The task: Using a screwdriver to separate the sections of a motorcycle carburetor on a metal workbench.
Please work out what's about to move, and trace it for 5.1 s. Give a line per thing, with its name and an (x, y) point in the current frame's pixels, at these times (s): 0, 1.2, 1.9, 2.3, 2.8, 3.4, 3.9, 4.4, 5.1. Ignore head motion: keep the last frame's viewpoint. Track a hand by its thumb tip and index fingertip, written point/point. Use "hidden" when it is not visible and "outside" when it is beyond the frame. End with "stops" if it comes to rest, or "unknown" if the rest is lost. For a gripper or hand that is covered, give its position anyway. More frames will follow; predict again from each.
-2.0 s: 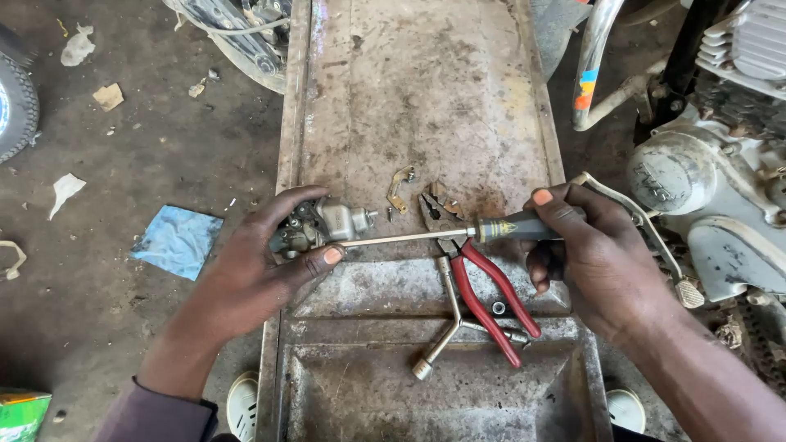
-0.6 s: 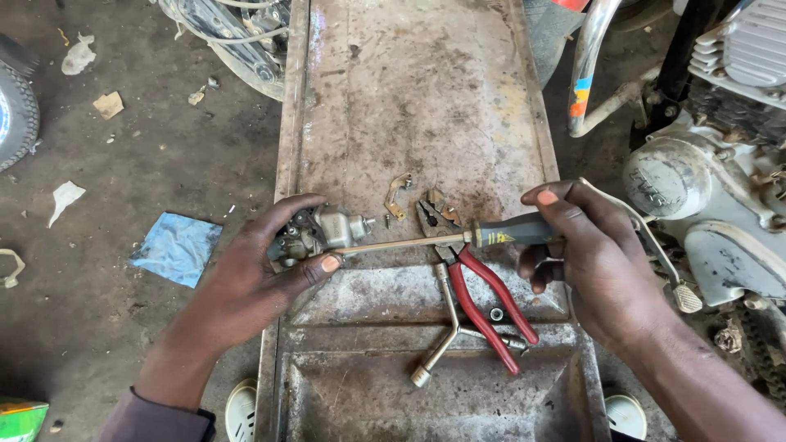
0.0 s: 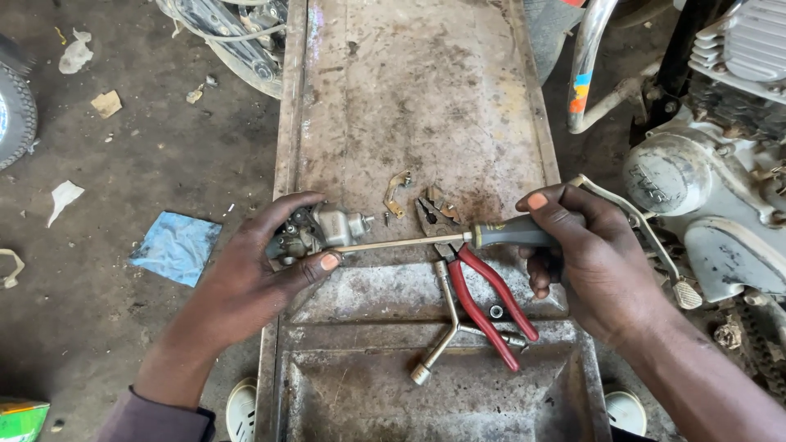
right hand: (531, 198)/(525, 213) (522, 215)/(525, 200) (544, 200)/(523, 219) (529, 211)/(530, 192) (532, 211)/(535, 203) (529, 213)/(528, 202) (527, 217)/(527, 204) (533, 208)/(528, 208) (533, 216)/(521, 199)

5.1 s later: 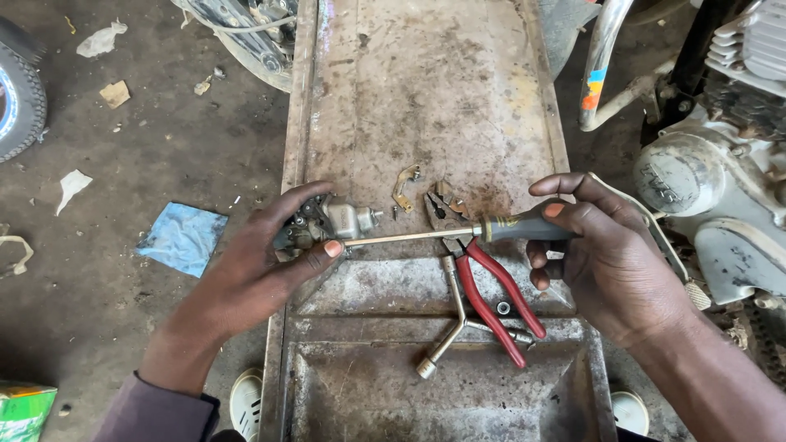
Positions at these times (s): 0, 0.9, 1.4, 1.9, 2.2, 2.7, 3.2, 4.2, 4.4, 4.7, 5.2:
right hand: (545, 211)/(534, 194) (537, 207)/(544, 208) (538, 204)/(548, 214) (532, 211)/(548, 210) (541, 192)/(543, 220) (543, 191)/(542, 227) (542, 195)/(537, 217) (544, 201)/(539, 214) (546, 210)/(536, 199) (542, 201)/(536, 220) (543, 194)/(539, 224)

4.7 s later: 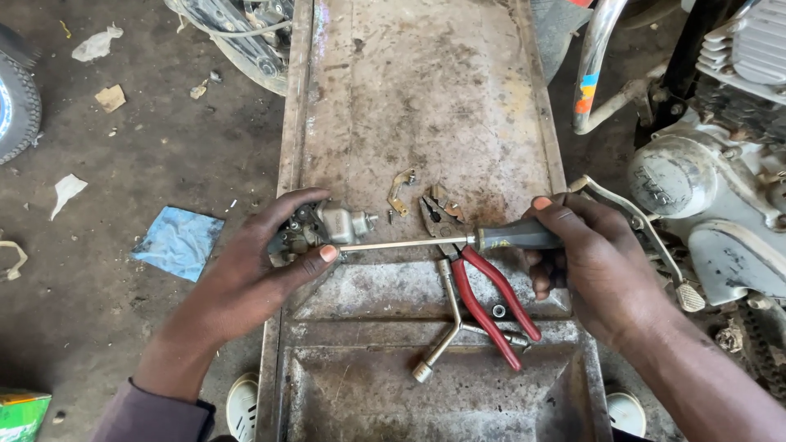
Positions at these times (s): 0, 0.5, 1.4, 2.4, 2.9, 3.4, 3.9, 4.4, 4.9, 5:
right hand: (535, 205)/(530, 223) (535, 197)/(532, 227) (545, 196)/(535, 209) (538, 203)/(531, 207) (537, 207)/(533, 210) (534, 214)/(529, 206) stops

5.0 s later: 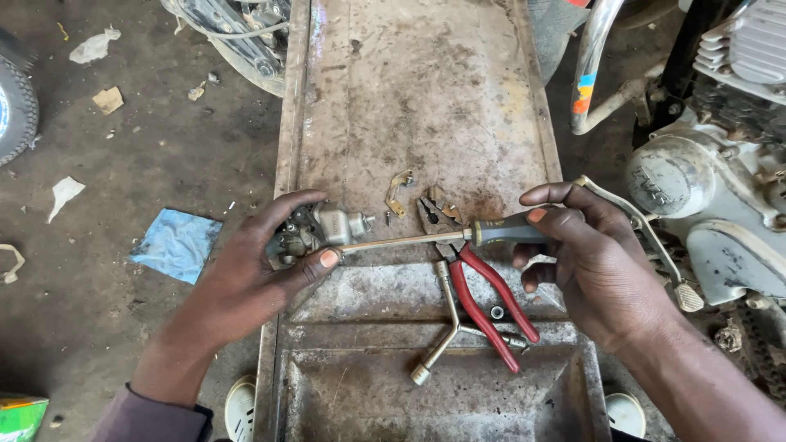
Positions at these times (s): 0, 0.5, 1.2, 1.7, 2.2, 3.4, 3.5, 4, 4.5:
right hand: (533, 218)/(530, 203) (535, 213)/(531, 204) (528, 209)/(523, 226) (532, 205)/(533, 210) (533, 220)/(527, 206) (533, 198)/(524, 226) (533, 199)/(527, 228) (536, 197)/(526, 232) (537, 191)/(525, 224)

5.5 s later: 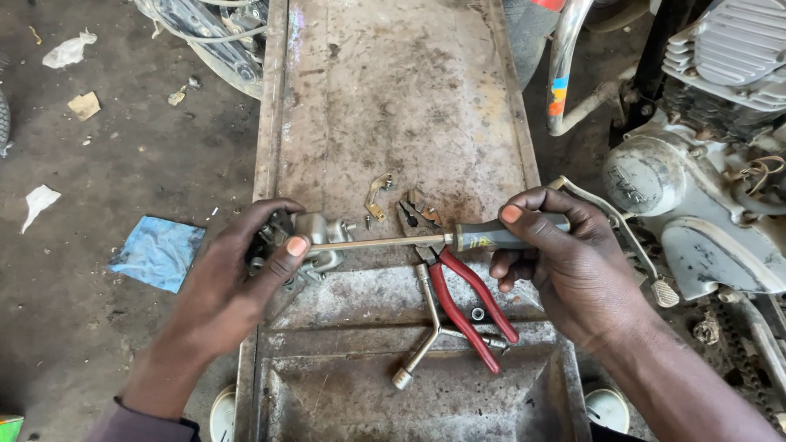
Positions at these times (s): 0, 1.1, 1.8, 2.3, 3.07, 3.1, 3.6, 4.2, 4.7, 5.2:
silver metal carburetor: (301, 242) (295, 238) (285, 239) (301, 251) (304, 238) stops
gray-handled screwdriver: (445, 239) (465, 239) (464, 243) (463, 257) (456, 247) stops
left hand: (305, 246)/(305, 213) (276, 233)/(299, 203) (267, 231)/(285, 200) (302, 232)/(277, 213) (330, 265)/(290, 179) (333, 273)/(294, 182) (321, 279)/(296, 179) (332, 274)/(294, 192) stops
right hand: (504, 212)/(508, 220) (534, 212)/(532, 218) (529, 216)/(529, 223) (517, 217)/(523, 229) (514, 196)/(528, 224) (514, 196)/(529, 222) (514, 202)/(526, 225) (506, 214)/(523, 226) (522, 191)/(528, 232) (519, 199)/(524, 216)

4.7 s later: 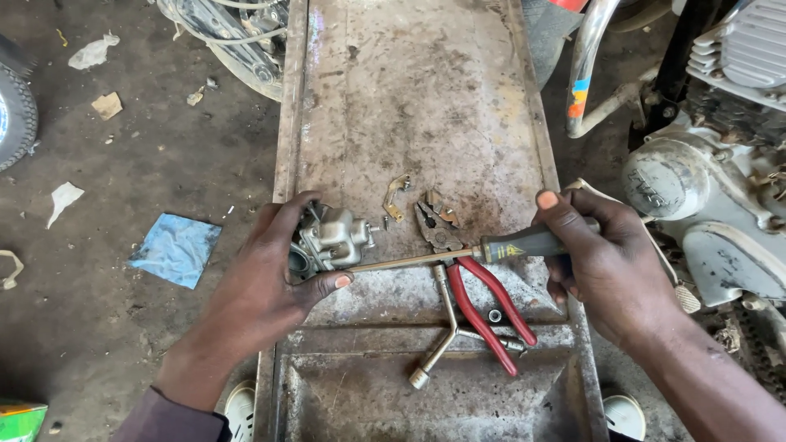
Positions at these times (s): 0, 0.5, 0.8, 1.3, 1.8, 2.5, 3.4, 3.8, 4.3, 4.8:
right hand: (543, 194)/(548, 235) (539, 202)/(544, 219) (542, 199)/(550, 223) (546, 189)/(549, 238) (544, 201)/(540, 208) (535, 206)/(539, 218) (541, 202)/(544, 207) (554, 187)/(550, 236) (543, 201)/(549, 197) (550, 189)/(545, 235)

